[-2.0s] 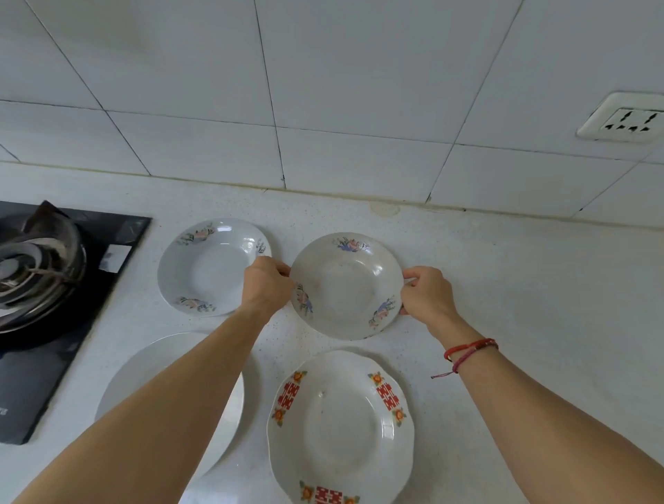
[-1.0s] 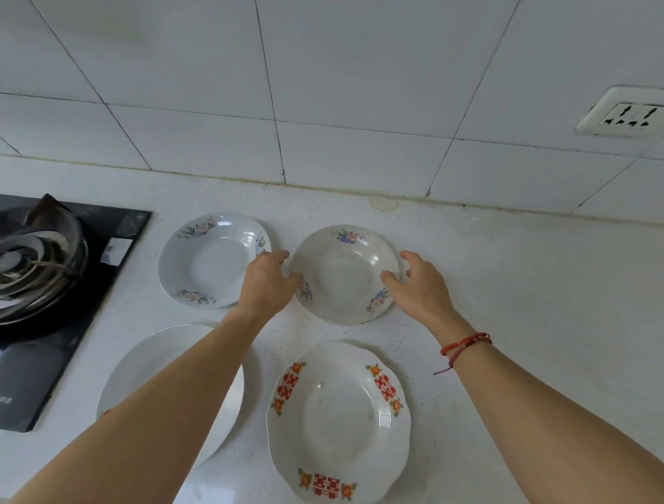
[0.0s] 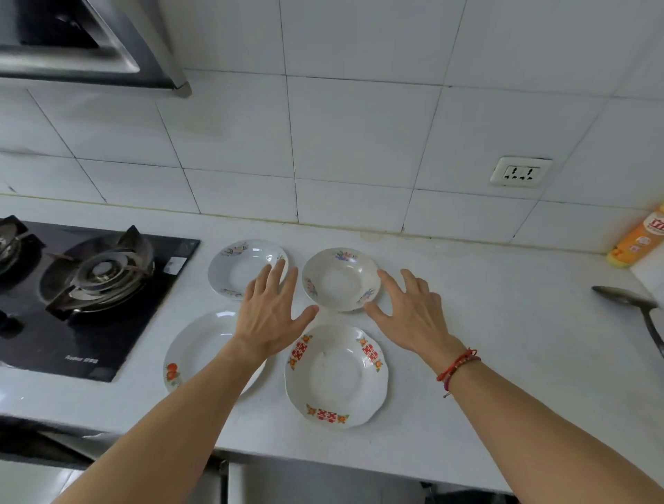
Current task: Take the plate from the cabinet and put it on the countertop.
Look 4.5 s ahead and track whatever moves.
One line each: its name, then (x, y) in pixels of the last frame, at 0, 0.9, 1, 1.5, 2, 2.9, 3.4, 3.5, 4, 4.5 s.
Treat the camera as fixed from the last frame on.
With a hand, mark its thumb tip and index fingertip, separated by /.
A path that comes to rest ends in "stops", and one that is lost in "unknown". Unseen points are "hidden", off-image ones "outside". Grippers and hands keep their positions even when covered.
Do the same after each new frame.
scalloped plate with blue roses: hidden hidden hidden hidden hidden (396, 425) (396, 425) (396, 425) (396, 421) (389, 439)
left hand: (316, 305)/(291, 269) (266, 426)/(244, 359) (251, 465)/(233, 388) outside outside (359, 469)/(350, 436) (375, 406)/(371, 400) (376, 398)/(374, 399) (375, 390)/(378, 389) (367, 406)/(370, 405)
right hand: (368, 301)/(383, 268) (363, 415)/(386, 362) (361, 463)/(387, 400) outside outside (401, 484)/(421, 462) (419, 425)/(432, 417) (423, 418)/(432, 415) (425, 412)/(424, 410) (421, 427)/(419, 422)

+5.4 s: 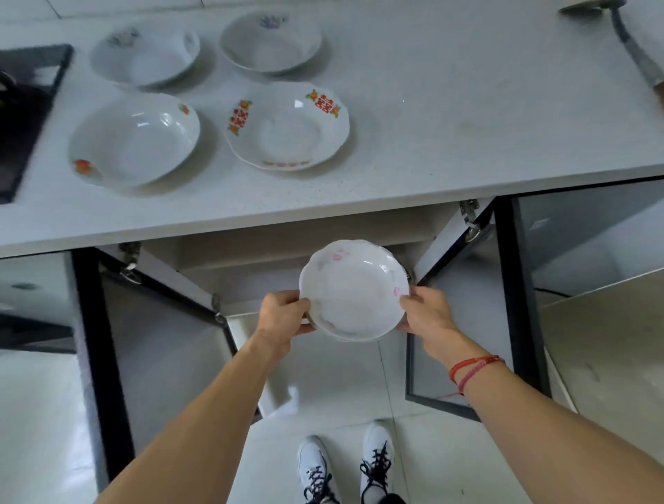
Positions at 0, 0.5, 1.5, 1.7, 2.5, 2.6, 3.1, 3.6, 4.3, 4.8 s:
small white plate with pink flowers: (354, 289) (368, 295) (443, 167) (429, 118) (434, 34) (438, 33) (445, 72) (445, 79) (449, 64) (428, 4)
scalloped plate with blue roses: hidden hidden (407, 278) (402, 242) hidden hidden hidden hidden (428, 159) (428, 159)
left hand: (306, 311)/(318, 302) (287, 322)/(307, 308) (330, 231)/(346, 216) (335, 185)/(349, 168) (368, 91)/(377, 87) (372, 93)/(383, 88) (391, 120)/(396, 115) (389, 102)/(388, 107) (383, 94)/(398, 78) (364, 29)/(381, 17)
right hand: (397, 294)/(392, 295) (435, 293)/(427, 290) (491, 183)/(488, 180) (484, 151)/(473, 150) (487, 74)/(483, 62) (489, 75)/(481, 64) (493, 107)/(481, 96) (493, 102)/(492, 106) (503, 83)/(488, 87) (487, 25)/(466, 18)

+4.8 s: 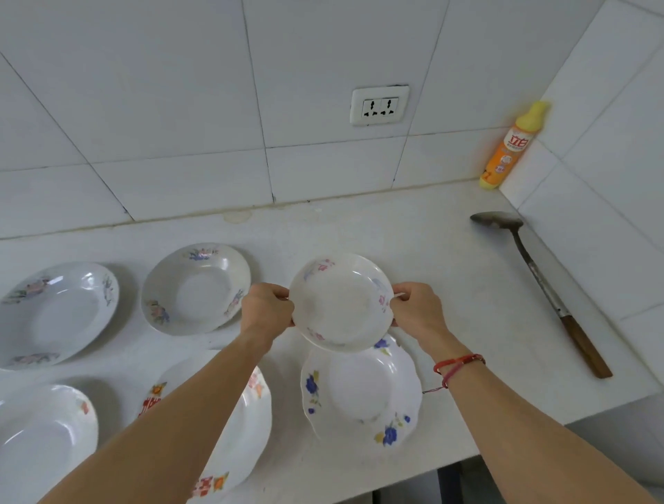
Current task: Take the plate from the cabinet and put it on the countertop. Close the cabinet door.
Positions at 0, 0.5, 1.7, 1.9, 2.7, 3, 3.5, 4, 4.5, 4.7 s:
small white plate with pink flowers: (341, 302) (325, 274) (322, 264) stops
left hand: (284, 312)/(300, 301) (273, 288)/(287, 284) (277, 271)/(260, 254) (260, 288)/(236, 261) (152, 383)/(102, 332) (138, 432)/(81, 383) outside outside outside outside
right hand: (399, 308)/(379, 302) (368, 274)/(360, 273) (344, 263)/(351, 251) (327, 276)/(339, 248) (249, 336)/(263, 284) (245, 361)/(258, 305) outside/(253, 475) outside outside outside

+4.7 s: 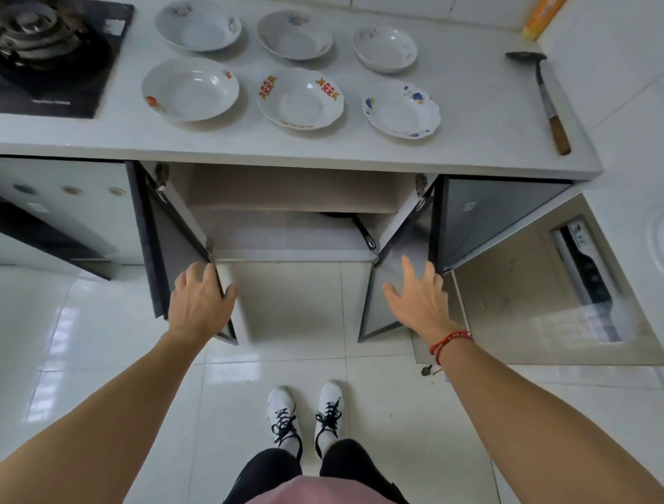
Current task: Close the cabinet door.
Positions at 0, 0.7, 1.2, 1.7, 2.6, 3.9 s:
black-framed cabinet door, left-hinged: (174, 249) (174, 249) (174, 249) (184, 252) (223, 220) (228, 198)
black-framed cabinet door, right-hinged: (403, 260) (404, 267) (397, 263) (392, 258) (392, 244) (382, 228)
left hand: (231, 286)/(214, 275) (290, 293)/(271, 273) (212, 292)/(189, 277) (172, 295)/(171, 288) (270, 224)/(263, 225) (292, 175)/(290, 163)
right hand: (388, 283)/(406, 257) (426, 299)/(430, 297) (395, 286)/(402, 283) (377, 277)/(385, 275) (330, 231)/(336, 228) (304, 172)/(309, 166)

